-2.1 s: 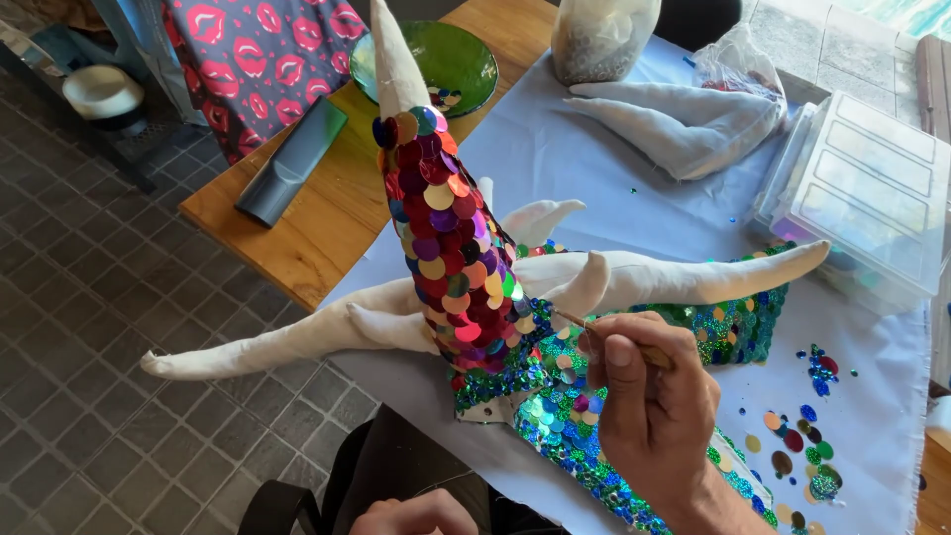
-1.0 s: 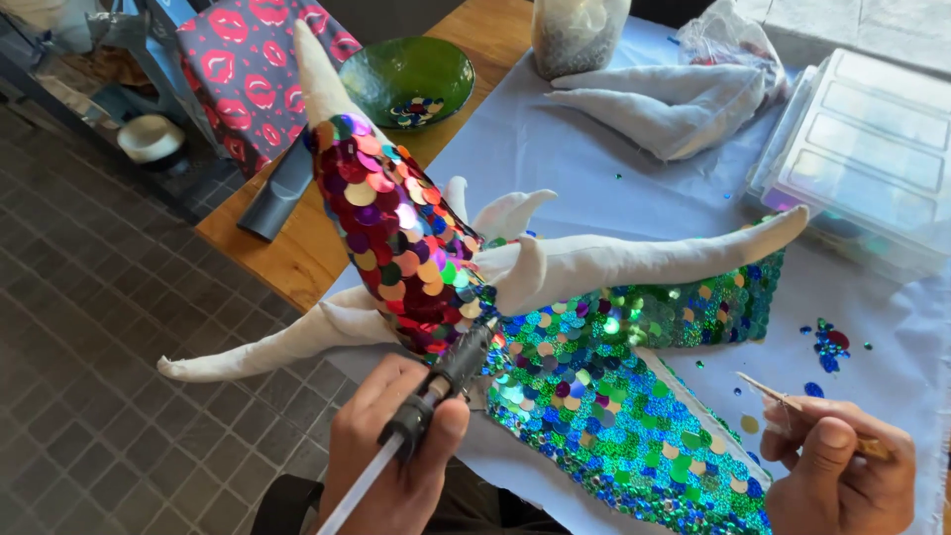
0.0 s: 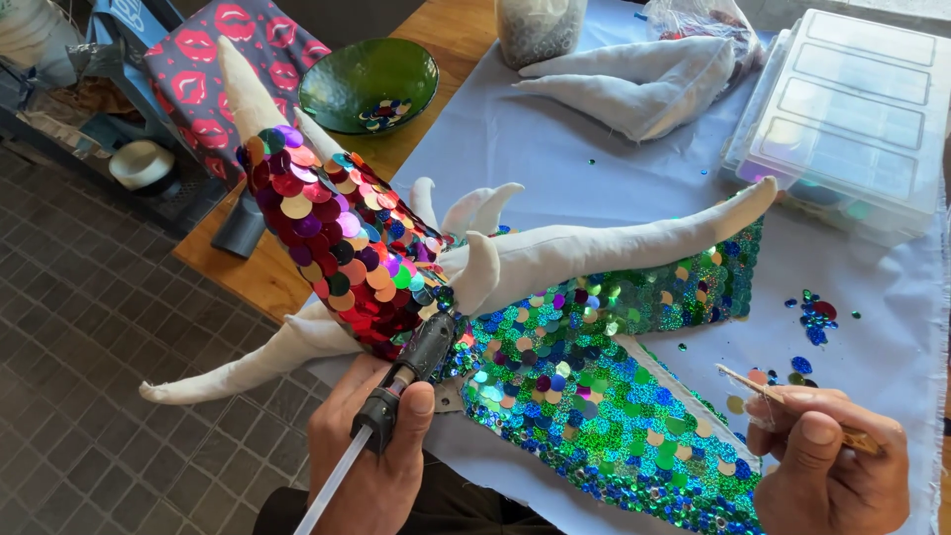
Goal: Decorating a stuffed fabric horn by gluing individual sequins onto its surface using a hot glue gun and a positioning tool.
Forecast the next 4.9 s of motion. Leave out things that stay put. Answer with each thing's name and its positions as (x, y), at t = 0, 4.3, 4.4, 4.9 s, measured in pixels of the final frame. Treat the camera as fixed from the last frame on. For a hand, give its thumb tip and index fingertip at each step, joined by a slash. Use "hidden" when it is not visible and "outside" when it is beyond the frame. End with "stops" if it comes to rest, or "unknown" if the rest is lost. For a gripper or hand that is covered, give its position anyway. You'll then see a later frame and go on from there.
black hot glue gun: (409, 374) hidden (457, 510) (360, 416)
thin wooden-handled positioning tool: (795, 406) (621, 345) (735, 343) (806, 380)
right hand: (825, 415)/(808, 402) (623, 356)/(613, 335) (757, 361)/(731, 350) (831, 380)/(809, 383)

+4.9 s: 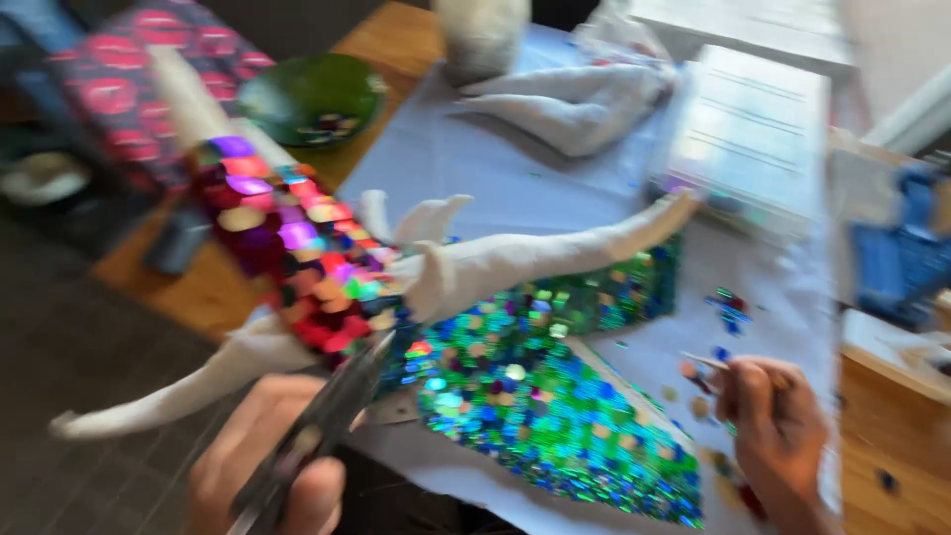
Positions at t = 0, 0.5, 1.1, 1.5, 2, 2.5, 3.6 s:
black hot glue gun: (315, 431) (350, 366) (358, 355) (350, 364) (317, 415) (304, 417) (279, 418)
thin wooden-handled positioning tool: (731, 369) (723, 372) (722, 371) (724, 371) (678, 348) (656, 343) (449, 313)
left hand: (338, 453)/(355, 423) (367, 375)/(346, 418) (370, 365)/(349, 412) (364, 378)/(345, 416) (296, 443)/(343, 453) (274, 455)/(317, 413) (230, 471)/(315, 435)
right hand: (751, 368)/(733, 372) (740, 359)/(727, 364) (735, 363)/(723, 366) (740, 362)/(726, 367) (688, 342)/(681, 357) (662, 339)/(657, 349) (458, 315)/(448, 309)

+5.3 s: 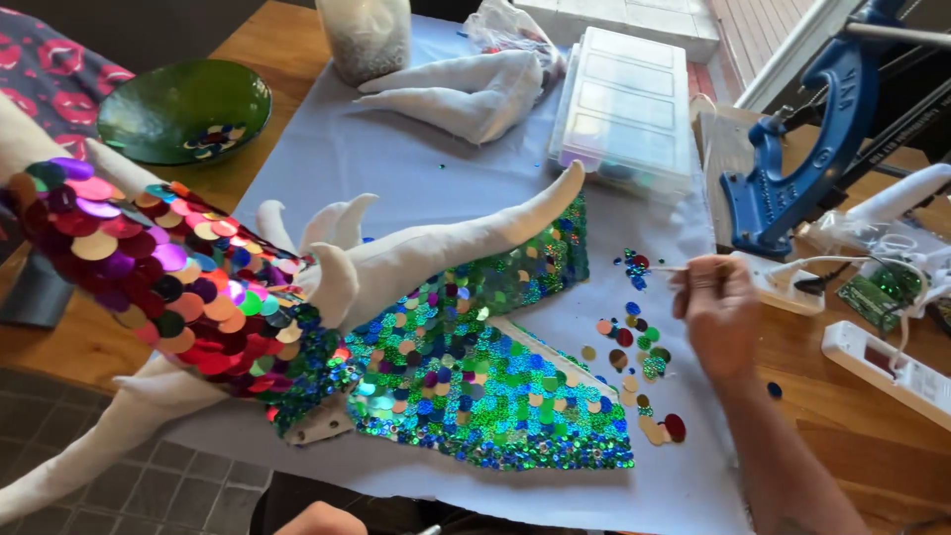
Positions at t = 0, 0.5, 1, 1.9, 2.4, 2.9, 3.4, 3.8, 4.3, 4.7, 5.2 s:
black hot glue gun: hidden hidden (369, 525) (291, 441) (282, 445) (295, 418) (294, 418) (284, 458) (259, 475) stops
thin wooden-handled positioning tool: (684, 269) (663, 264) (654, 264) (684, 268) (682, 265) (686, 266) (688, 268) (598, 301) (388, 345) (389, 345) (378, 352)
right hand: (702, 259)/(700, 264) (655, 247)/(649, 258) (652, 260)/(652, 266) (700, 261)/(704, 267) (699, 254)/(697, 264) (702, 253)/(696, 263) (703, 255)/(696, 265) (636, 278)/(620, 293) (396, 350)/(379, 342) (398, 349)/(381, 339) (396, 360)/(375, 347)

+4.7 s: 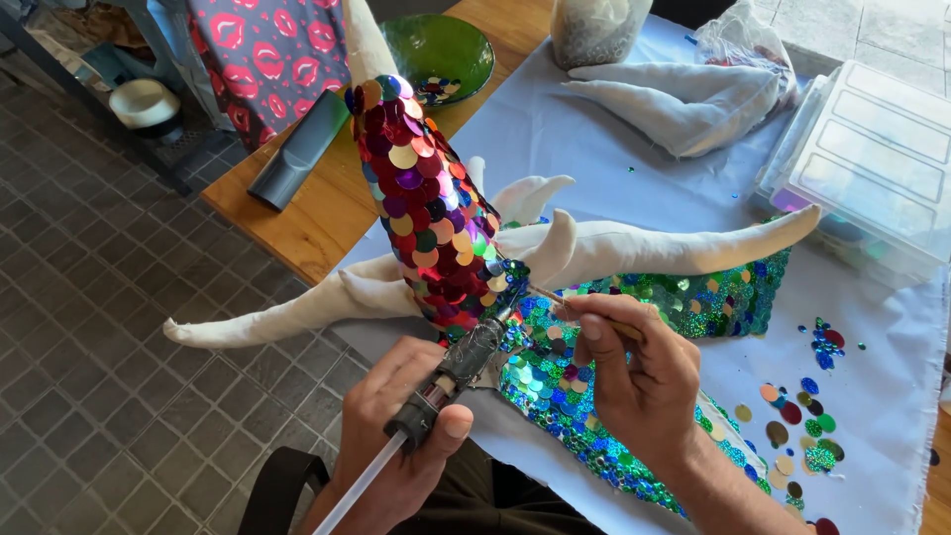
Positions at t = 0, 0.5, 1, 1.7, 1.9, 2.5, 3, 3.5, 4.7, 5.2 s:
black hot glue gun: (452, 377) (449, 383) (465, 433) (463, 434) (462, 432) (454, 426) (484, 360) (485, 352) (475, 370) (471, 371)
thin wooden-handled positioning tool: (585, 312) (573, 315) (746, 344) (910, 372) (903, 355) (916, 358) (927, 359) (921, 359) (603, 320) (594, 322)
small green sequin: hidden hidden hidden hidden hidden hidden (877, 340) (874, 339) (548, 297) hidden
left hand: (459, 412)/(446, 406) (459, 404)/(452, 389) (471, 464)/(468, 421) (440, 446)/(470, 445) (447, 451)/(470, 444) (479, 476)/(472, 421) (505, 385)/(474, 385) (510, 374)/(471, 378) (497, 402)/(469, 379) (493, 402)/(474, 372)
right hand: (594, 318)/(577, 304) (589, 328)/(570, 309) (646, 388)/(660, 383) (929, 361)/(907, 369) (934, 346)/(917, 352) (886, 346)/(882, 353) outside/(933, 363) outside/(927, 358) (615, 329)/(601, 313) (598, 328)/(586, 309)

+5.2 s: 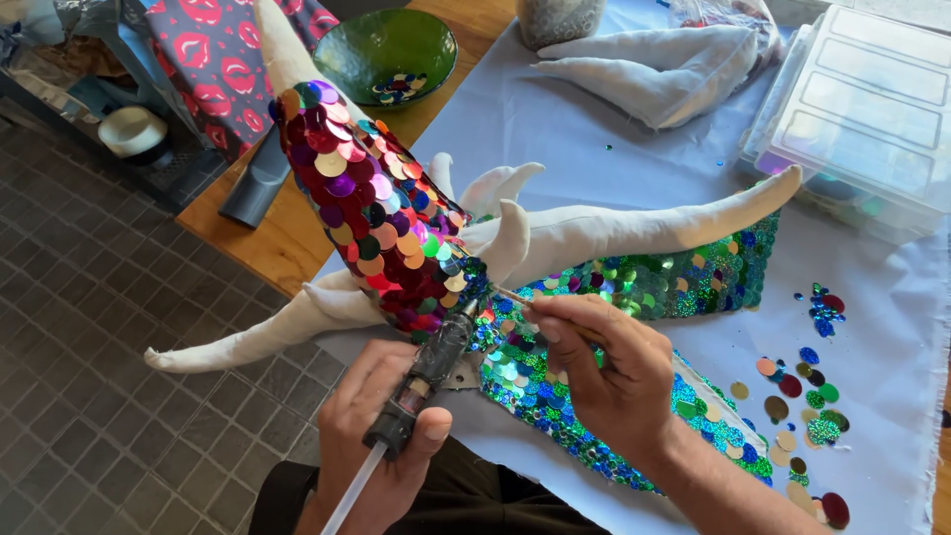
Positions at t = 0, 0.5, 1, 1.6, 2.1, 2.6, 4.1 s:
black hot glue gun: (423, 379) (413, 389) (402, 390) (406, 391) (476, 463) hidden (384, 395)
thin wooden-handled positioning tool: (550, 315) (548, 322) (538, 307) (558, 318) hidden hidden (871, 305)
left hand: (440, 411)/(434, 377) (422, 422)/(423, 386) (411, 424)/(413, 393) (415, 427)/(418, 389) outside/(489, 459) unknown
right hand: (553, 322)/(541, 303) (545, 328)/(535, 315) (540, 317)/(527, 300) (567, 326)/(559, 308) (675, 417)/(664, 445) (845, 515)/(785, 530) (892, 304)/(874, 312)

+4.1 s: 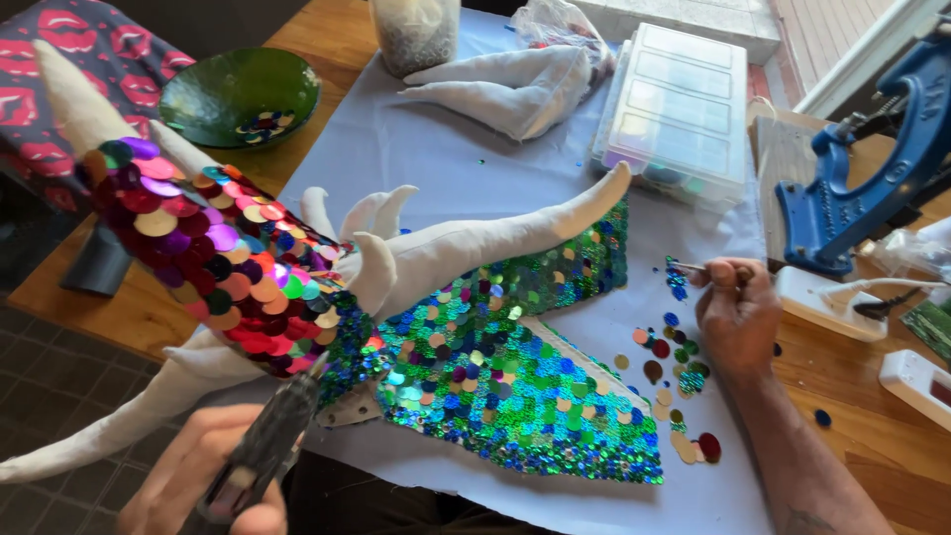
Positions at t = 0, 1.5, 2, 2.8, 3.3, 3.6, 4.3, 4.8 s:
black hot glue gun: (262, 450) (505, 417) (539, 369) (367, 422) (616, 383) (627, 379) (490, 439) (270, 386)
thin wooden-handled positioning tool: (704, 269) (666, 289) (660, 285) (662, 282) (669, 289) (661, 285) (684, 284) (469, 298)
left hand: (281, 483)/(307, 458) (528, 438)/(491, 448) (559, 380)/(526, 410) (380, 459)/(388, 460) (652, 416)/(597, 395) (666, 412)/(601, 393) (522, 481)/(476, 427) (237, 429)/(311, 420)
right hand: (717, 266)/(708, 274) (685, 274)/(679, 286) (670, 271)/(669, 285) (686, 261)/(675, 276) (686, 269)/(678, 286) (677, 269)/(672, 280) (698, 287)/(701, 282) (486, 289)/(477, 292)

